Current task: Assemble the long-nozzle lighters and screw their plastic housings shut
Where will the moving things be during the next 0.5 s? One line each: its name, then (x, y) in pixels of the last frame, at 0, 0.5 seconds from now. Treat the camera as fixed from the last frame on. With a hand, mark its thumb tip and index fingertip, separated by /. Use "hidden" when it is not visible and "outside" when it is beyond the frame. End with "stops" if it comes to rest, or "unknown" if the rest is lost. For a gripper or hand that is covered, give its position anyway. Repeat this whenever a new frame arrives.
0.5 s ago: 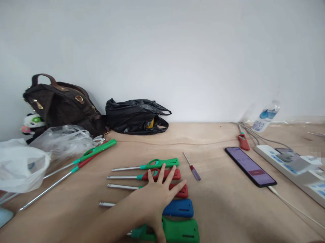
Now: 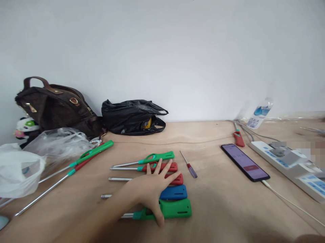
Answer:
red long-nozzle lighter: (161, 168) (165, 161)
red long-nozzle lighter: (173, 180) (174, 171)
blue long-nozzle lighter: (169, 193) (172, 180)
green long-nozzle lighter: (168, 209) (172, 192)
left hand: (161, 231)/(181, 174) (171, 212)/(180, 164)

